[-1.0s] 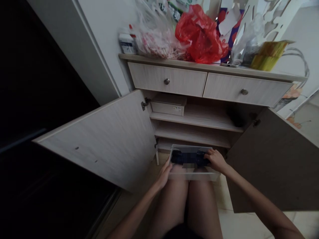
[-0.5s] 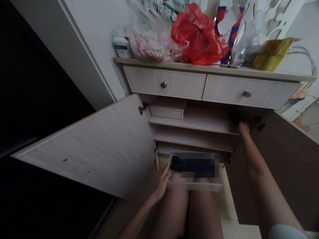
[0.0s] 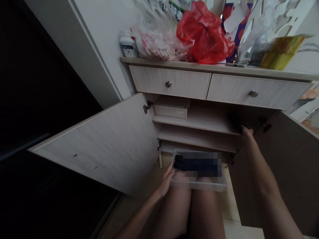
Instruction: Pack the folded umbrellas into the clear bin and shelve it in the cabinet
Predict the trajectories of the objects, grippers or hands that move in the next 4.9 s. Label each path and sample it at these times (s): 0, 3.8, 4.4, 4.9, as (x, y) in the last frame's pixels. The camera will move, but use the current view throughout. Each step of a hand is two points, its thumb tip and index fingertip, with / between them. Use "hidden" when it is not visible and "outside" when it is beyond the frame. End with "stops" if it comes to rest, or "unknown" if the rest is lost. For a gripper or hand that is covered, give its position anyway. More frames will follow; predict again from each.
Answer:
clear plastic bin: (197, 171) (226, 152) (234, 138) (226, 134)
white storage box: (171, 108) (186, 114) (185, 118) (181, 121)
black folded umbrella: (236, 123) hidden (238, 130) (238, 130)
left hand: (174, 169)/(175, 162) (172, 108)/(170, 111) (167, 114)/(167, 118) (160, 117)/(162, 118)
right hand: (237, 124)/(240, 125) (247, 160)/(244, 160) (254, 148)/(252, 149) (246, 137)/(245, 135)

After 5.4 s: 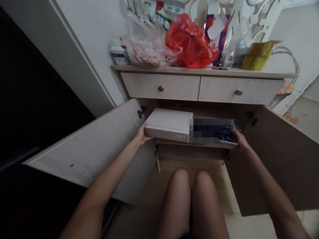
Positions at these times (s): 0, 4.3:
white storage box: (169, 125) (194, 113)
left cabinet door: (100, 150) (117, 154)
left hand: (147, 123)/(149, 124) (93, 176)/(94, 176)
right hand: (231, 129)/(230, 130) (303, 198)/(299, 199)

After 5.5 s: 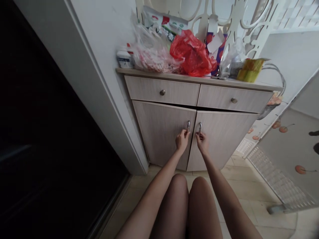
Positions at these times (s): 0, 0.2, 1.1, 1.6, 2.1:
left hand: (189, 133)/(188, 133) (189, 131)/(189, 131) (190, 129)/(187, 127) (179, 143)/(180, 134) (181, 138)/(184, 137)
right hand: (197, 134)/(196, 134) (196, 131)/(195, 133) (199, 130)/(201, 127) (207, 147)/(207, 135) (203, 144)/(204, 139)

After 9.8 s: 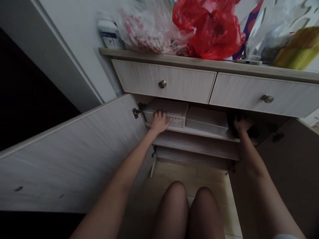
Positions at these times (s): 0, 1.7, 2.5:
white storage box: (166, 114) (162, 145) (162, 145)
left cabinet door: (85, 163) (122, 158) (166, 139)
right cabinet door: (284, 179) hidden (236, 147)
left hand: (171, 119)/(165, 115) (84, 201)/(91, 188) (195, 140)/(194, 141)

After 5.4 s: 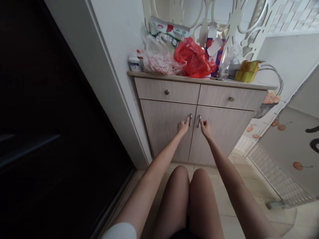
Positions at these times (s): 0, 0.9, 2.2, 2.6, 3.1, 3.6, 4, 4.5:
clear plastic bin: (200, 118) (200, 118) (200, 118) (199, 119) (199, 129) (194, 164) stops
left cabinet door: (167, 131) (162, 137) (117, 143) stops
right cabinet door: (219, 135) (233, 143) (265, 160) stops
left hand: (188, 118)/(188, 125) (168, 145)/(168, 147) (143, 144)/(140, 139) (188, 120)/(189, 121) (186, 131)/(187, 132) (174, 174)/(178, 174) (174, 160)/(175, 157) (175, 160)/(176, 157)
right hand: (200, 120)/(200, 123) (230, 155)/(226, 155) (243, 144)/(245, 139) (210, 121)/(211, 121) (215, 134)/(214, 135) (214, 174)/(212, 176) (211, 175)/(213, 171) (216, 117)/(217, 123)

